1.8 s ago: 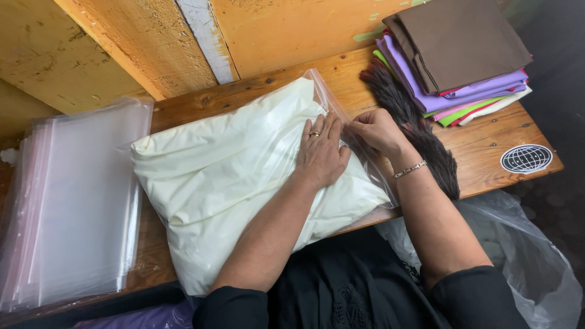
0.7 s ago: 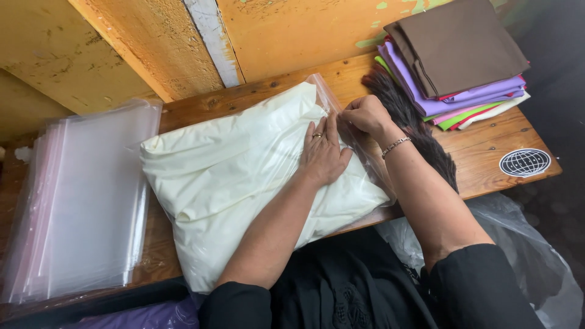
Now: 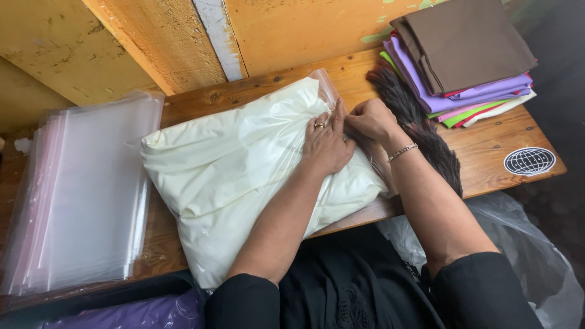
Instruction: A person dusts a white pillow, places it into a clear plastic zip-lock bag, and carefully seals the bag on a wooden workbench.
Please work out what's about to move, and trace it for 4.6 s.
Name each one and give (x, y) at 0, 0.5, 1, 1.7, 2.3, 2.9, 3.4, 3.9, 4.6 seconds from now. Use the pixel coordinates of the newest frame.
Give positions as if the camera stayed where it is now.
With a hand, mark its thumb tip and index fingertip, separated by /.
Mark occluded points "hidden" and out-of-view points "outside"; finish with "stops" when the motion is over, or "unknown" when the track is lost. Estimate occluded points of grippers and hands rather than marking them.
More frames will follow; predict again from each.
left hand: (348, 143)/(339, 101) (348, 144)/(339, 104) (355, 144)/(348, 139) (344, 133)/(346, 114) (341, 132)/(346, 114) (341, 132)/(346, 114) (341, 131)/(345, 113) (340, 131)/(343, 112) (337, 129)/(340, 111)
right hand: (346, 120)/(349, 125) (351, 124)/(354, 129) (359, 145)/(361, 144) (350, 133)/(358, 137) (344, 124)/(352, 135) (346, 129)/(354, 136) (353, 139)/(361, 145) (362, 147)/(364, 153) (382, 184)/(383, 190)

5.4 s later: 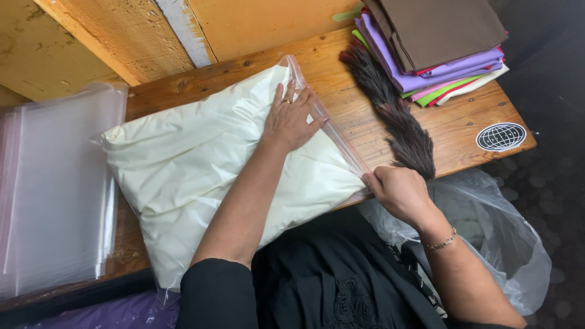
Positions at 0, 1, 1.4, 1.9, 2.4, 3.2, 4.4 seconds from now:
left hand: (324, 117)/(314, 96) (325, 117)/(316, 96) (327, 118)/(315, 95) (328, 116)/(317, 97) (328, 111)/(315, 89) (317, 116)/(323, 108) (320, 111)/(317, 112)
right hand: (367, 175)/(378, 191) (324, 145)/(327, 128) (355, 181)/(355, 156) (363, 133)/(364, 132) (336, 129)/(336, 135) (333, 137)/(338, 128) (333, 128)/(336, 127)

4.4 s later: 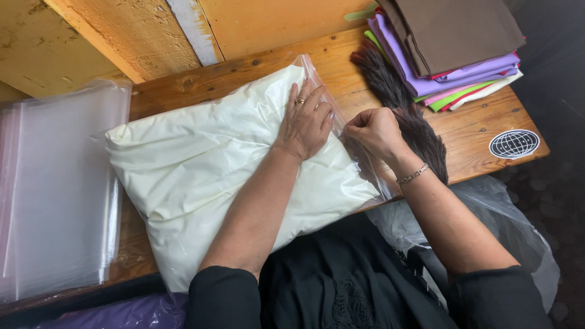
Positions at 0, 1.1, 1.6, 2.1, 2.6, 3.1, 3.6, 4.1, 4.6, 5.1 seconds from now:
right hand: (345, 131)/(348, 130) (339, 120)/(341, 124) (334, 120)/(342, 123) (329, 117)/(339, 120) (332, 114)/(340, 121) (330, 112)/(338, 119) (333, 120)/(339, 123) (340, 125)/(346, 130) (341, 127)/(349, 134) (343, 132)/(349, 138)

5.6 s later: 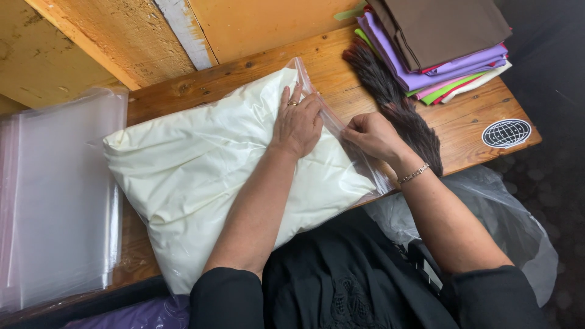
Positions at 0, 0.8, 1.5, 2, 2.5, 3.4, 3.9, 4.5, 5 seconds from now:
left hand: (317, 115)/(319, 114) (318, 115)/(319, 117) (319, 116)/(320, 117) (320, 117)/(324, 113) (323, 98)/(328, 95) (334, 121)/(329, 119) (329, 124)/(328, 124) (338, 139)/(335, 137) (341, 136)/(338, 135)
right hand: (344, 133)/(349, 138) (351, 145)/(355, 152) (364, 172)/(370, 180) (377, 186)/(390, 205) (386, 153)/(390, 176) (350, 146)/(357, 147) (346, 145)/(353, 148) (345, 144)/(354, 143) (359, 144)/(352, 148)

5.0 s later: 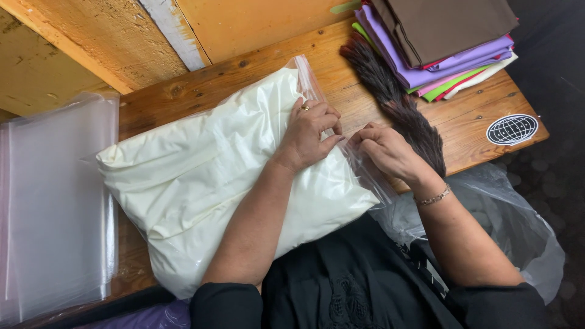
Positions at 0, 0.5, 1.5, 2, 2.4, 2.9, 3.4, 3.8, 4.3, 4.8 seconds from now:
white pillow in clear zip-lock bag: (241, 179) (241, 178) (241, 177) (241, 179) (240, 178) (239, 179) (240, 177) (242, 177) (241, 177) (250, 168)
left hand: (340, 138)/(337, 138) (335, 132)/(330, 133) (333, 135)/(333, 129) (330, 133)/(333, 130) (330, 133)/(332, 130) (331, 131)/(331, 128) (333, 129)/(332, 127) (330, 130)/(333, 127) (328, 129)/(332, 128) (333, 114)/(319, 108)
right hand: (360, 146)/(352, 151) (349, 144)/(349, 144) (339, 142)/(352, 115) (355, 162)/(363, 136) (379, 196)/(384, 170) (350, 154)/(353, 151) (334, 138)/(343, 120) (353, 159)/(359, 131) (379, 200)/(384, 173) (389, 156)/(383, 151)

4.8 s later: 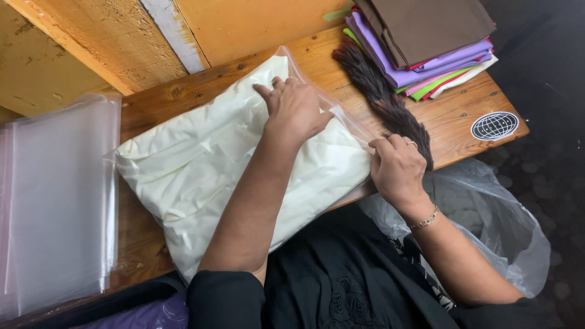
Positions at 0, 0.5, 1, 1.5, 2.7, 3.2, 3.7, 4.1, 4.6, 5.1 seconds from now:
white pillow in clear zip-lock bag: (247, 164) (271, 157) (266, 171) (265, 165) (275, 159) (296, 141) (293, 144) (287, 142) stops
dark feather duster: (384, 103) (385, 102) (397, 102) (328, 109) (264, 140) (275, 135) (249, 177) (239, 175) (246, 143) (240, 173)
left hand: (326, 112)/(312, 107) (313, 149)/(289, 117) (286, 194)/(262, 157) (277, 184)/(258, 152) (239, 153)/(205, 139) (299, 194)/(279, 161) (287, 194)/(272, 163) (287, 187)/(272, 161) (254, 187)/(246, 152) (268, 174)/(236, 136)
right hand: (379, 152)/(374, 147) (411, 139)/(433, 121) (422, 145)/(431, 142) (363, 158)/(352, 126) (312, 190)/(299, 163) (326, 186)/(311, 158) (327, 190)/(305, 175) (306, 167)/(288, 166) (311, 173)/(302, 156) (317, 211)/(287, 181)

